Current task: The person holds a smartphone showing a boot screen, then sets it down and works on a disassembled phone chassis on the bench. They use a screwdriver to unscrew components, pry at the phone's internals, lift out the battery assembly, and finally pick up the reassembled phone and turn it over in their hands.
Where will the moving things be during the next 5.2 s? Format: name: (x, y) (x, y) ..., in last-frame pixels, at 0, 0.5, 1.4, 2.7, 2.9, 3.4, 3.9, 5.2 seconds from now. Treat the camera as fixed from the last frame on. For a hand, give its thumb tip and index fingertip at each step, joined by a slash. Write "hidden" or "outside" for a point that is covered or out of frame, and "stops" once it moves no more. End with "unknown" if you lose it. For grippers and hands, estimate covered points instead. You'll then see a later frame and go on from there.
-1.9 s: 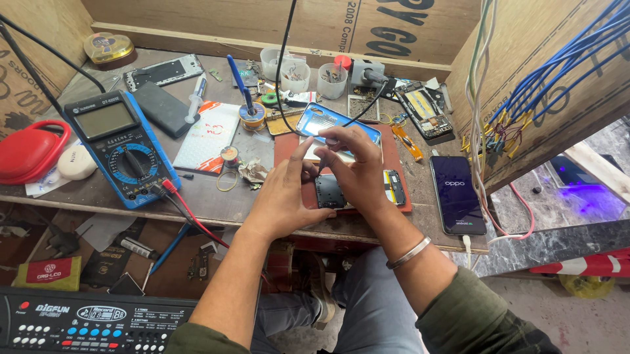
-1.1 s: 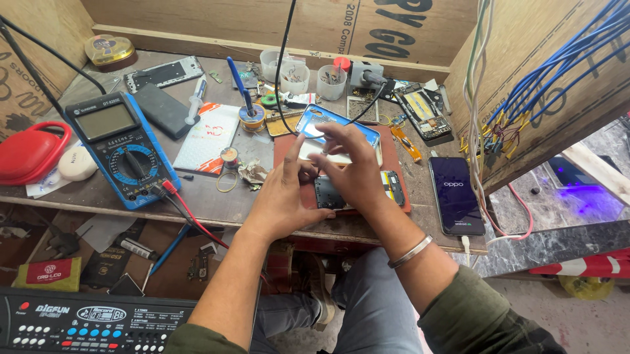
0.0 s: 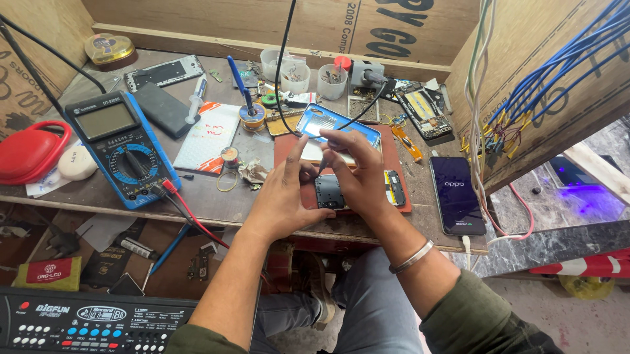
opened smartphone chassis with battery: (358, 189) (357, 190) (355, 191) (356, 193) (351, 190) (349, 186) (350, 185) (322, 206)
silver precision screwdriver: (324, 159) (326, 155) (365, 139) (416, 160) (412, 170) (409, 171) (417, 170) (417, 170)
black motherboard cover plate: (329, 192) (329, 192) (329, 192) (329, 192) (323, 191) (321, 184) (321, 183) (326, 169)
small black speaker cover strip: (400, 187) (400, 187) (400, 187) (400, 187) (392, 190) (391, 188) (391, 190) (324, 251)
left hand: (330, 218)/(302, 135) (331, 218)/(305, 136) (331, 219)/(305, 136) (330, 221)/(310, 145) (328, 215)/(305, 147) (322, 209)/(305, 155) (320, 210)/(306, 154) (296, 166)/(339, 166)
right hand: (324, 154)/(322, 131) (320, 159)/(327, 123) (353, 153)/(388, 107) (415, 174)/(419, 152) (413, 180)/(414, 160) (399, 189)/(403, 166) (362, 215)/(378, 163) (350, 209)/(357, 201)

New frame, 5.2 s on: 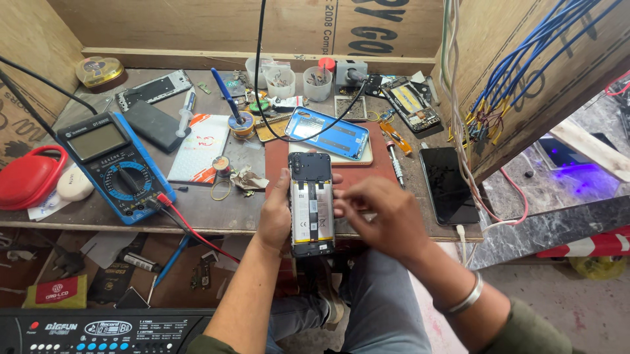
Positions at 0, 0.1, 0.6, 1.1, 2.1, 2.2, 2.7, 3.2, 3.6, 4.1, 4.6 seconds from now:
black motherboard cover plate: (311, 167) (311, 168) (310, 170) (309, 171) (310, 171) (309, 172) (338, 146) (367, 149) (352, 146) stops
small black speaker cover strip: (314, 249) (314, 251) (315, 251) (316, 252) (318, 250) (318, 250) (313, 250) (310, 251) (314, 249) (327, 250) (321, 249)
left hand: (282, 167)/(326, 164) (285, 170)/(324, 167) (290, 170)/(332, 182) (293, 171)/(332, 184) (295, 171)/(333, 183) (294, 171)/(333, 182) (291, 167)/(332, 170) (289, 167)/(332, 168) (289, 167)/(332, 167) (298, 169)/(328, 168) (295, 169)/(336, 168)
right hand: (338, 206)/(345, 197) (339, 193)/(342, 184) (326, 188)/(327, 181) (322, 186)/(327, 178) (325, 188)/(327, 179) (325, 185)/(327, 178) (342, 150)/(339, 131) (372, 149)/(376, 130) (357, 149)/(363, 128) (330, 180)/(332, 168) (337, 181)/(338, 172)

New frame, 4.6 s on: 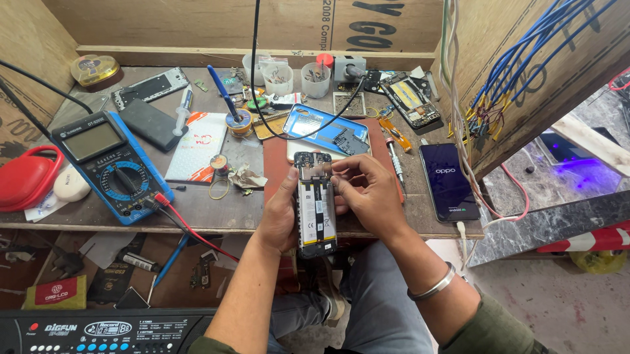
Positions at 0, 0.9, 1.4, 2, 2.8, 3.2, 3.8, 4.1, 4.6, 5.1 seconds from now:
opened smartphone chassis with battery: (316, 205) (314, 204) (315, 206) (315, 206) (314, 207) (316, 207) (315, 209) (313, 207) (313, 205) (293, 194)
small black speaker cover strip: (319, 249) (314, 249) (312, 252) (311, 253) (309, 252) (309, 253) (309, 254) (307, 253) (310, 252) (311, 234)
left hand: (291, 168)/(333, 166) (289, 169)/(332, 177) (296, 170)/(332, 173) (296, 170)/(332, 169) (297, 172)/(332, 173) (300, 172)/(331, 176) (304, 175)/(335, 176) (298, 172)/(335, 175) (288, 168)/(336, 177) (249, 171)/(297, 153)
right hand: (334, 180)/(335, 170) (335, 193)/(333, 181) (326, 189)/(327, 181) (328, 192)/(327, 182) (330, 192)/(328, 181) (331, 192)/(330, 184) (329, 193)/(335, 188) (330, 196)/(336, 193) (329, 234)/(337, 208) (337, 292)/(340, 273)

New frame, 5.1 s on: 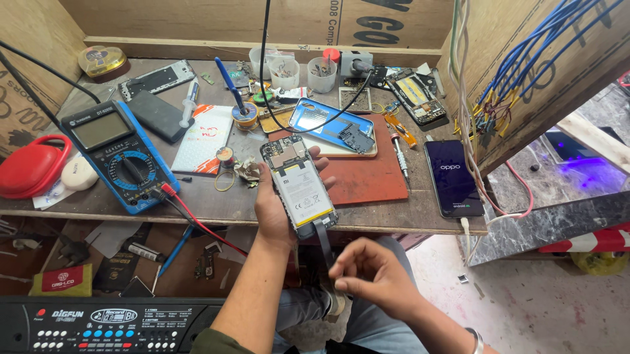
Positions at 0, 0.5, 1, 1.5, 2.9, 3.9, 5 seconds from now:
opened smartphone chassis with battery: (299, 186) (297, 197) (295, 204) (291, 197) (295, 188) (297, 188) (292, 186)
small black speaker cover strip: (316, 226) (317, 235) (314, 244) (304, 240) (304, 230) (305, 231) (306, 223)
left hand: (256, 162)/(303, 146) (255, 173)/(297, 153) (255, 180)/(300, 163) (256, 168)/(302, 158) (262, 157)/(307, 151) (262, 159)/(313, 154) (256, 160)/(294, 148)
right hand: (341, 284)/(344, 265) (369, 316)/(362, 326) (364, 347)/(366, 334) (310, 251)/(312, 229) (317, 237)/(320, 216) (315, 238)/(322, 218) (324, 226)/(325, 219)

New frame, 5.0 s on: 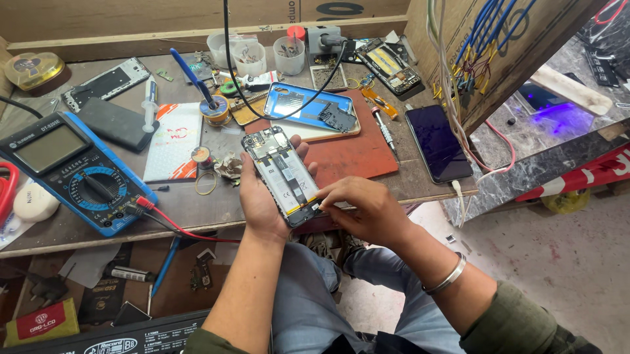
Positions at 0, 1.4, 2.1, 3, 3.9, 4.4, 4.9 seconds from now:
left hand: (241, 154)/(280, 136) (247, 149)/(282, 136) (247, 151)/(282, 137) (239, 155)/(282, 131) (239, 155)/(285, 132) (240, 157)/(285, 134) (252, 169)/(288, 138)
right hand: (327, 212)/(327, 204) (321, 218)/(330, 213) (322, 216)/(333, 212) (348, 206)/(347, 201) (347, 209)/(344, 205) (345, 209)/(343, 205) (384, 152)/(384, 143)

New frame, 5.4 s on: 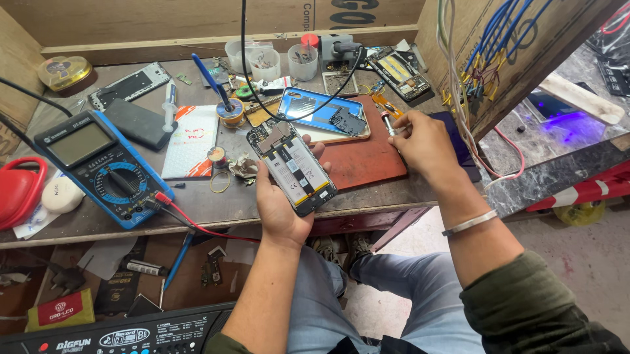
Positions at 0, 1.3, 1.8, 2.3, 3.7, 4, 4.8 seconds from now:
silver precision screwdriver: (391, 131) (379, 180) (368, 167) (369, 165) (363, 193) (403, 163) (387, 126)
small black speaker cover strip: (315, 201) (318, 203) (320, 204) (319, 205) (318, 208) (352, 165) (350, 121)
left hand: (258, 159)/(293, 135) (261, 158)/(302, 139) (265, 156)/(309, 141) (264, 157)/(307, 141) (260, 159)/(300, 140) stops
right hand: (391, 139)/(398, 125) (375, 188)/(378, 176) (366, 175)/(366, 161) (365, 173)/(365, 161) (336, 207)/(340, 204) (371, 175)/(370, 164) (375, 130)/(378, 117)

